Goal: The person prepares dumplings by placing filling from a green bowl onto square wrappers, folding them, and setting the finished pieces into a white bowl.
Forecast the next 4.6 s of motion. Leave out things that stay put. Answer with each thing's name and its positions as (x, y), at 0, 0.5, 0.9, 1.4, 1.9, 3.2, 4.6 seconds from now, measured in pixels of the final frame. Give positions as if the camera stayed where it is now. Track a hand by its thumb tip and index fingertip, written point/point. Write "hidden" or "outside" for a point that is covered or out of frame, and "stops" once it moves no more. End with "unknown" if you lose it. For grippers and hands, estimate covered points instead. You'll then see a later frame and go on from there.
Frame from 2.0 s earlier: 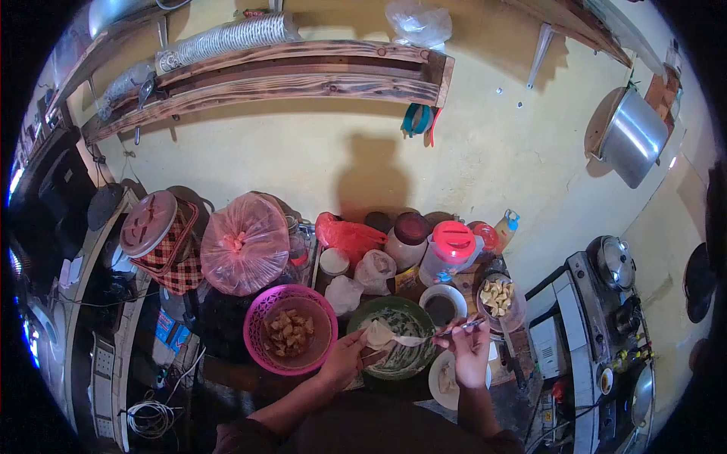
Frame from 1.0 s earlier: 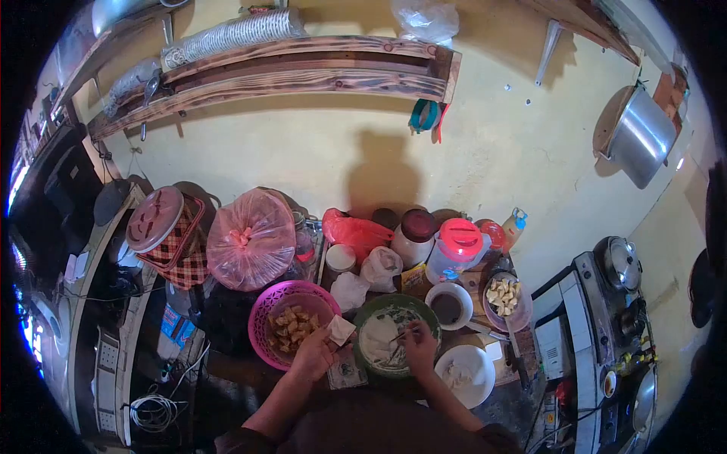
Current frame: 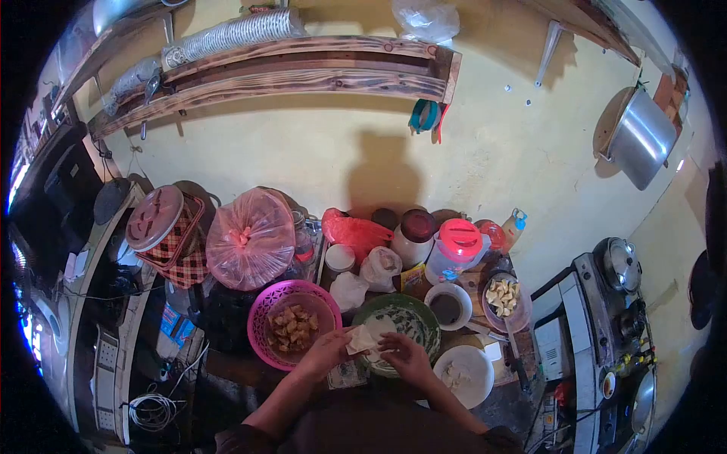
square dumpling wrapper: (360, 339) (384, 353) (391, 344) (394, 344) (394, 347) (389, 356) (396, 361)
left hand: (348, 333)/(360, 329) (374, 342)/(388, 343) (372, 346)/(385, 330) (377, 353)/(373, 346) (374, 351)/(375, 346) (379, 362)/(365, 345) (388, 362)/(379, 334)
right hand: (382, 357)/(380, 343) (399, 355)/(399, 348) (406, 354)/(408, 349) (412, 353)/(415, 349) (409, 355)/(410, 348) (398, 361)/(409, 343) (413, 360)/(417, 339)

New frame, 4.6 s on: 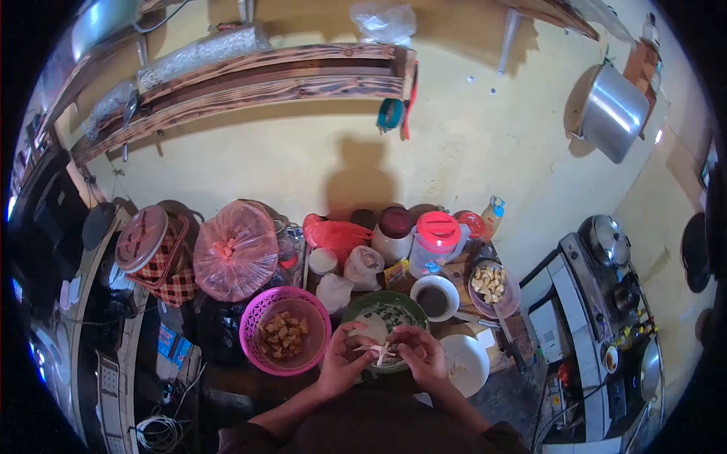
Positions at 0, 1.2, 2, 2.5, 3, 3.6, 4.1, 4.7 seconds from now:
metal spoon: hidden hidden hidden hidden (391, 351) (388, 346) (376, 349) (383, 351)
square dumpling wrapper: (382, 352) (467, 358) (467, 357) hidden hidden hidden hidden hidden
left hand: (375, 353)/(362, 327) (467, 356)/(471, 340) (462, 353)/(469, 333) (427, 327)/(419, 305) (326, 347)/(318, 334) (340, 351)/(340, 339) (353, 352)/(355, 338) (354, 352)/(356, 340)
right hand: (398, 350)/(401, 329) (526, 371)/(530, 362) (529, 367)/(530, 359) (513, 352)/(513, 343) (396, 381)/(386, 367) (400, 343)/(399, 340) (380, 364)/(370, 349) (487, 338)/(492, 331)

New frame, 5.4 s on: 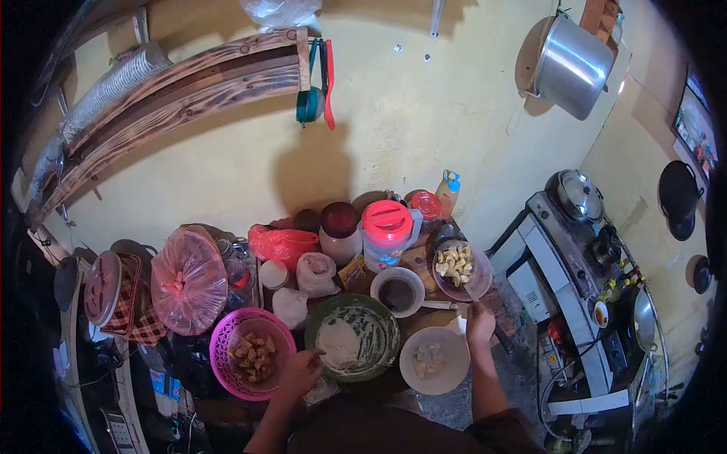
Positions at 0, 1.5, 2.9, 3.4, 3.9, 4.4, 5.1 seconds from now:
metal spoon: (348, 363) (354, 354) (353, 369) (368, 359) (373, 340) (374, 348) (395, 357)
square dumpling wrapper: hidden (308, 376) (323, 364) (304, 360) (337, 349) (340, 352) (338, 362)
left hand: (323, 366)/(322, 353) (305, 368)/(311, 368) (315, 359)/(324, 355) (295, 358)/(302, 355) (326, 348)/(337, 339) (326, 353)/(343, 338) (324, 362)/(341, 347)
right hand: (469, 311)/(472, 308) (365, 353)/(369, 353) (362, 377)/(362, 372) (377, 359)/(376, 356) (391, 343)/(387, 340) (389, 352)/(394, 353) (404, 358)/(409, 356)

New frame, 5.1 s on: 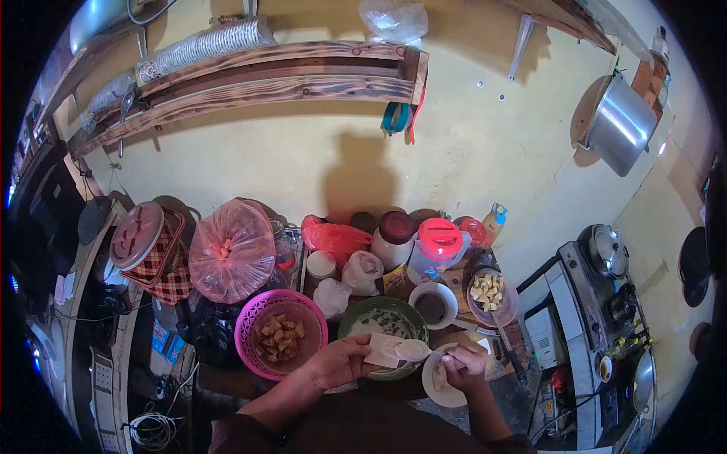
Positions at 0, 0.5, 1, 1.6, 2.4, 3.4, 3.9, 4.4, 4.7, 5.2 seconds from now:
metal spoon: (436, 353) (438, 333) (386, 365) (362, 362) (357, 338) (395, 363) (389, 371) stops
square dumpling wrapper: (384, 350) (366, 344) (355, 345) (343, 348) (304, 342) (352, 343) (379, 344) (389, 345) (387, 351) (380, 341)
left hand: (372, 347)/(389, 337) (356, 349)/(369, 334) (345, 341)/(357, 333) (330, 340)/(343, 335) (291, 337)/(300, 328) (344, 337)/(353, 330) (369, 341)/(382, 330) (367, 355)/(369, 338) (360, 351)/(356, 320) (357, 337)/(376, 327)
right hand: (444, 356)/(448, 355) (446, 346)/(443, 352) (388, 379)/(390, 375) (360, 380)/(358, 368) (356, 343)/(358, 339) (394, 381)/(396, 370) (397, 346)/(395, 339) (411, 339)/(410, 336) (405, 337)/(404, 333) (394, 325)/(392, 314)

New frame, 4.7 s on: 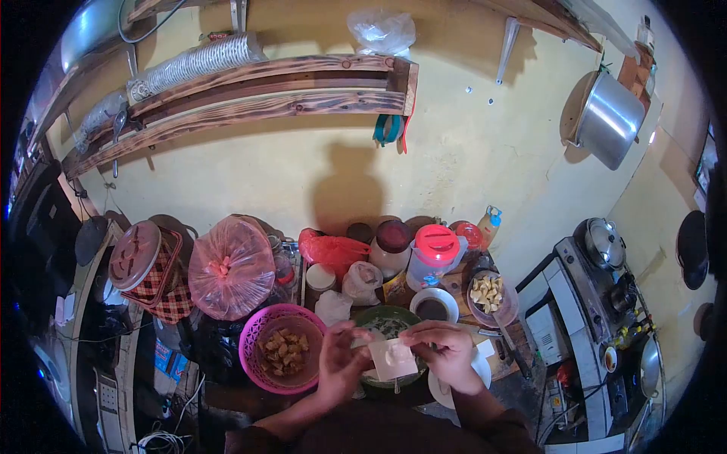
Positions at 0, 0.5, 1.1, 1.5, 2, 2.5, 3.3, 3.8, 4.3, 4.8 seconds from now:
metal spoon: (396, 385) (396, 385) (396, 385) (396, 385) (398, 374) (413, 367) (416, 361) (436, 333) (402, 361) (418, 352)
square dumpling wrapper: (393, 359) (386, 349) (367, 329) (358, 331) (361, 335) (364, 338) (366, 339) (373, 340) stops
left hand: (367, 361)/(361, 330) (363, 347)/(381, 336) (349, 331)/(359, 316) (340, 333)/(348, 318) (344, 338)/(354, 323) (349, 340)/(359, 326) (350, 341)/(360, 327) (358, 342)/(368, 329) stops
right hand: (410, 344)/(409, 341) (398, 333)/(396, 322) (414, 352)/(417, 333) (401, 393)/(393, 385) (410, 389)/(406, 381) (424, 368)/(424, 365) (428, 368)/(422, 352) (466, 332)/(455, 331) (421, 371)/(418, 368) (445, 360)/(436, 357)

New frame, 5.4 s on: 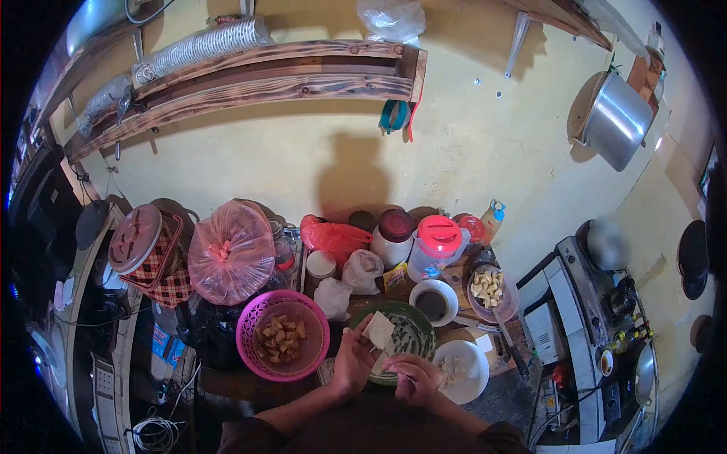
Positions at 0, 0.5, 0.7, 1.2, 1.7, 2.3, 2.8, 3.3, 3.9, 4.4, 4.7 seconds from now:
metal spoon: (393, 358) (412, 350) (426, 340) (414, 352) (430, 341) (397, 358) (382, 366) (413, 360) (423, 350) (423, 336) (425, 332)
left hand: (347, 327)/(372, 316) (365, 337)/(374, 319) (366, 339)/(375, 320) unknown
right hand: (397, 370)/(393, 365) (434, 350)/(426, 348) (464, 335)/(454, 336) (431, 361)/(429, 355) (459, 337)/(448, 340) (398, 364)/(396, 361) (385, 385)/(386, 380) (424, 365)/(424, 356) (444, 350)/(438, 342) (467, 323)/(458, 322) (470, 315)/(459, 318)

